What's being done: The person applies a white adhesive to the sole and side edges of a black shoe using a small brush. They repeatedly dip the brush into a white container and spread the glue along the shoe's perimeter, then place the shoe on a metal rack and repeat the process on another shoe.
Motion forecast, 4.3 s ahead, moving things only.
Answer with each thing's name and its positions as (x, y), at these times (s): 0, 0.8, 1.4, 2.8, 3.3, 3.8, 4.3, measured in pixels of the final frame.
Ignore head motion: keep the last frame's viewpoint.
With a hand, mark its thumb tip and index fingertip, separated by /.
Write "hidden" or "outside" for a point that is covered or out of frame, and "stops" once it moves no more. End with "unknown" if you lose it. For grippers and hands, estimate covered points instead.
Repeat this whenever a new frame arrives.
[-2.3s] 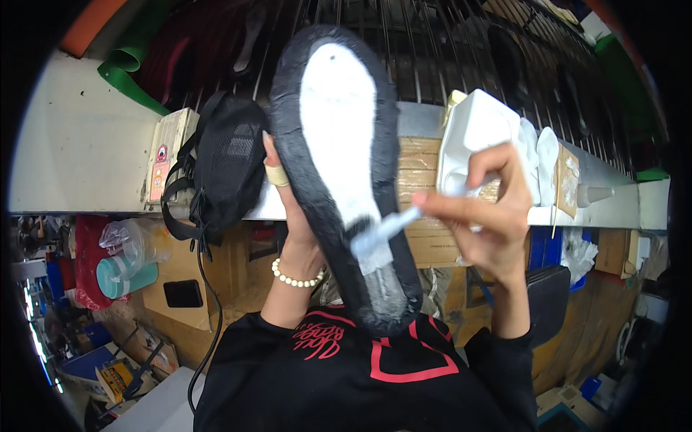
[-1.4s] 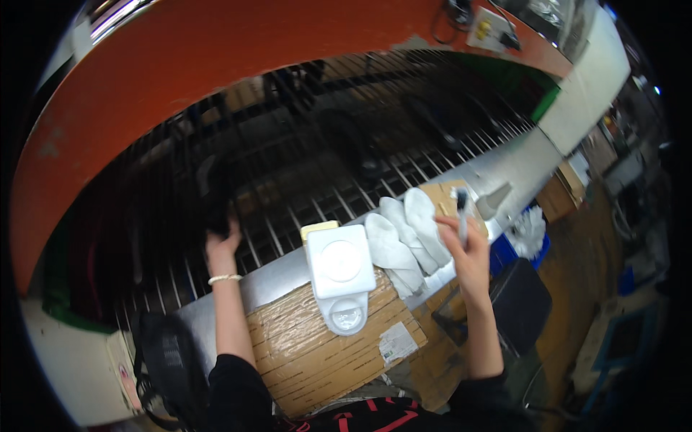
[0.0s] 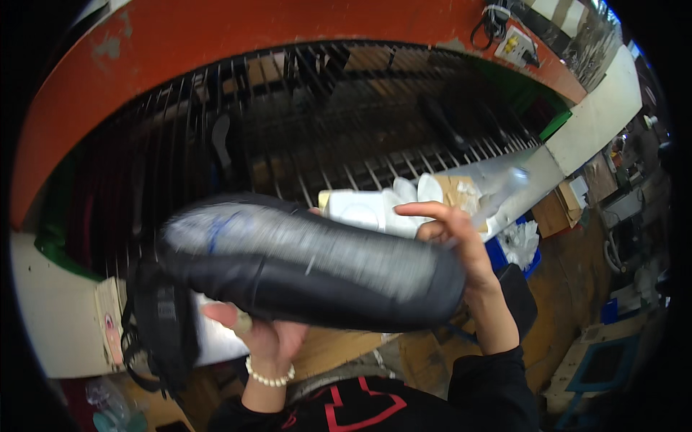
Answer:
black shoe with blue-marked grey underside: (308, 262) (173, 366) (172, 402) (226, 342) (254, 339) (262, 339) (257, 346)
small white glue brush: (495, 201) (378, 279) (381, 277) (303, 329) (293, 288) (295, 217) (343, 336)
left hand: (195, 314)/(260, 229) (170, 347)/(181, 297) (144, 418)/(137, 319) outside/(286, 360) (322, 428)/(282, 353) outside/(286, 354) outside/(286, 369)
right hand: (446, 205)/(396, 215) (385, 285)/(393, 278) (389, 284)/(399, 275) (309, 339)/(320, 297) (313, 309)/(327, 270) (330, 256)/(343, 225) (337, 345)/(332, 280)

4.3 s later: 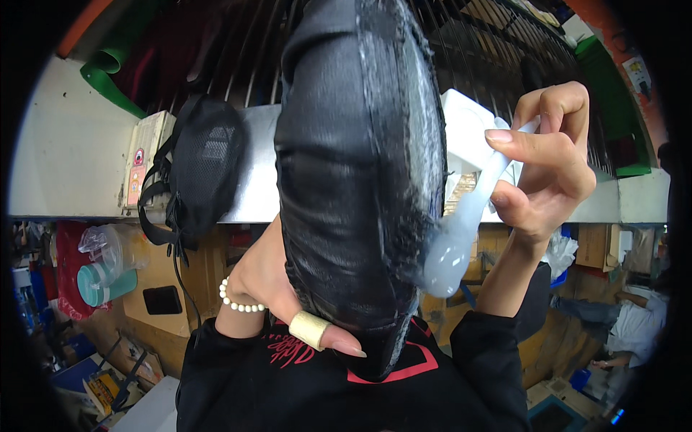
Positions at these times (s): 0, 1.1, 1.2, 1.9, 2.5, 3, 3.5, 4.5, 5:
black shoe with blue-marked grey underside: (362, 178) (300, 205) (300, 210) (266, 178) (279, 195) (304, 219) (310, 274) (345, 298) (349, 298)
small white glue brush: (478, 200) (457, 272) (459, 274) (443, 227) (444, 229) (439, 246) (369, 230) (349, 236) (356, 237)
left hand: (332, 352)/(367, 233) (235, 303)/(269, 212) (232, 301)/(265, 210) (167, 250)/(210, 175) (162, 241)/(209, 181) (189, 185)/(250, 150) (290, 186)/(355, 190) (372, 239)/(431, 290) (352, 227)/(434, 276)
right hand: (470, 207)/(487, 133) (448, 280)/(462, 223) (448, 284)/(459, 229) (445, 239)/(458, 190) (444, 239)/(450, 179) (436, 266)/(430, 204) (362, 240)/(352, 197) (357, 236)/(347, 205) (357, 238)/(351, 204)

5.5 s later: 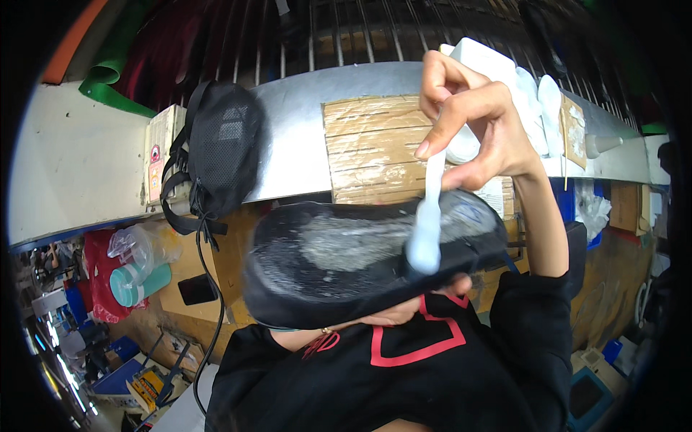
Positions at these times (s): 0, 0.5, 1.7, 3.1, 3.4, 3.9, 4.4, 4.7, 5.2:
black shoe with blue-marked grey underside: (370, 259) (159, 111) (287, 73) (367, 101) (368, 102) (362, 123) (328, 117) (341, 132) (359, 144)
small white glue brush: (432, 189) (490, 148) (447, 113) (519, 102) (513, 152) (496, 216) (477, 168) (485, 91) (494, 195)
left hand: (301, 180)/(416, 178) (113, 301)/(78, 153) (348, 165)/(188, 74) (400, 163)/(417, 318) (405, 162)/(339, 213) (345, 118)/(226, 44) (335, 89)/(253, 88) (294, 117)/(236, 57) (329, 101)/(231, 58)
right hand: (432, 182)/(425, 150) (499, 156)/(513, 151) (429, 148)/(476, 80) (511, 131)/(521, 48) (496, 171)/(507, 81) (474, 208)/(500, 136) (458, 184)/(485, 123) (488, 131)/(501, 73) (461, 201)/(491, 135)

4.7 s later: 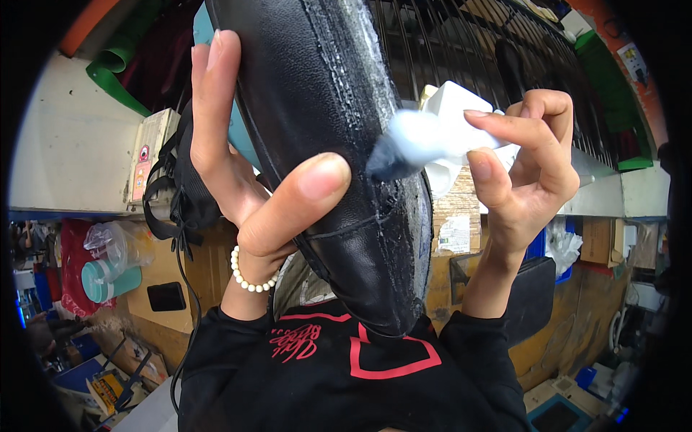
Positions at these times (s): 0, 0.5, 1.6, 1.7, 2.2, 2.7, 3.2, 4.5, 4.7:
black shoe with blue-marked grey underside: (330, 162) (341, 173) (270, 165) (293, 167) (302, 172) (314, 186) (322, 190) (342, 230) (344, 235)
small white glue brush: (454, 135) (455, 225) (468, 195) (467, 203) (399, 207) (420, 155) (433, 210) (398, 190) (402, 212)
left hand: (293, 144)/(256, 87) (321, 134)/(249, 84) (288, 138)/(231, 100) (288, 130)/(227, 96) (291, 144)/(218, 102) (319, 141)/(256, 114) (337, 145)/(253, 86) (343, 256)/(394, 203) (329, 263)/(390, 222)
right hand: (452, 169)/(471, 119) (426, 230)/(456, 173) (466, 200)/(469, 201) (458, 211)/(462, 202) (378, 237)/(411, 181) (400, 184)/(427, 140) (397, 236)/(422, 175) (379, 212)/(381, 144) (396, 224)/(386, 161)

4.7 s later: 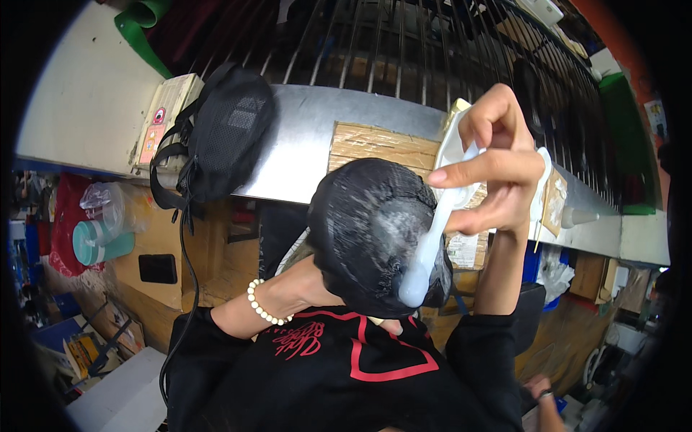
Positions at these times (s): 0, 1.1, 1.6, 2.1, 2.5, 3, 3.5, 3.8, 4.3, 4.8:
black shoe with blue-marked grey underside: (378, 235) (322, 179) (349, 90) (400, 30) (396, 22) stops
black shoe with plain grey underside: (527, 89) (527, 89) (527, 89) (527, 89) (527, 89) (520, 85) (496, 96) (322, 159) (292, 185) (259, 177)
small white glue brush: (440, 221) (549, 191) (538, 218) (560, 237) (547, 131) (520, 112) (603, 133) (508, 196) (478, 202) (473, 214)
left hand: (356, 262)/(415, 228) (200, 195)/(296, 97) (340, 89)/(368, 91) (379, 30)/(397, 29) (388, 44)/(403, 44) (327, 87)/(346, 79) (382, 79)/(415, 70) (241, 138)/(311, 102) (255, 161)/(322, 107) (239, 167)/(314, 147)
right hand: (429, 232)/(436, 169) (535, 195)/(529, 190) (542, 217)/(531, 211) (564, 238)/(553, 231) (543, 136)/(547, 137) (514, 121)/(531, 102) (575, 132)/(545, 117) (503, 209)/(500, 199) (478, 215)/(484, 208) (477, 225)/(481, 224)

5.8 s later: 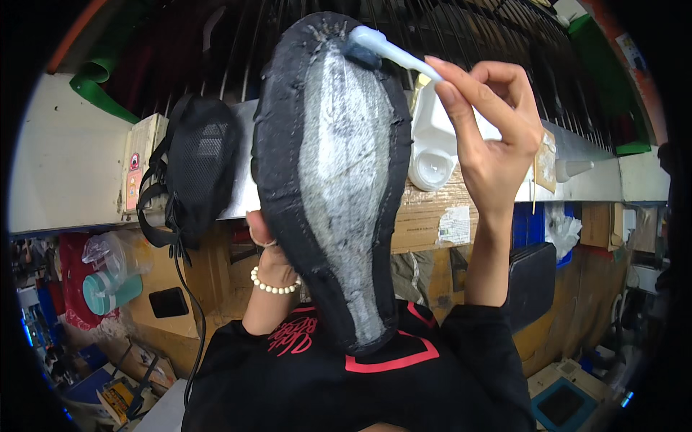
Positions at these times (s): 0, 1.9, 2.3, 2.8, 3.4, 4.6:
black shoe with plain grey underside: (335, 178) (292, 163) (309, 149) (330, 149) (346, 158) (344, 193)
small white glue brush: (411, 63) (448, 203) (405, 166) (416, 117) (436, 81) (448, 219)
left hand: (210, 210)/(293, 140) (275, 241)/(276, 142) (344, 299)/(342, 171) (361, 318)/(353, 161) (369, 325)/(377, 196) (340, 338)/(363, 209)
right hand: (433, 111)/(428, 80) (463, 204)/(474, 178) (401, 192)/(432, 136) (430, 142)/(452, 101) (462, 110)/(485, 73) (441, 231)/(449, 168)

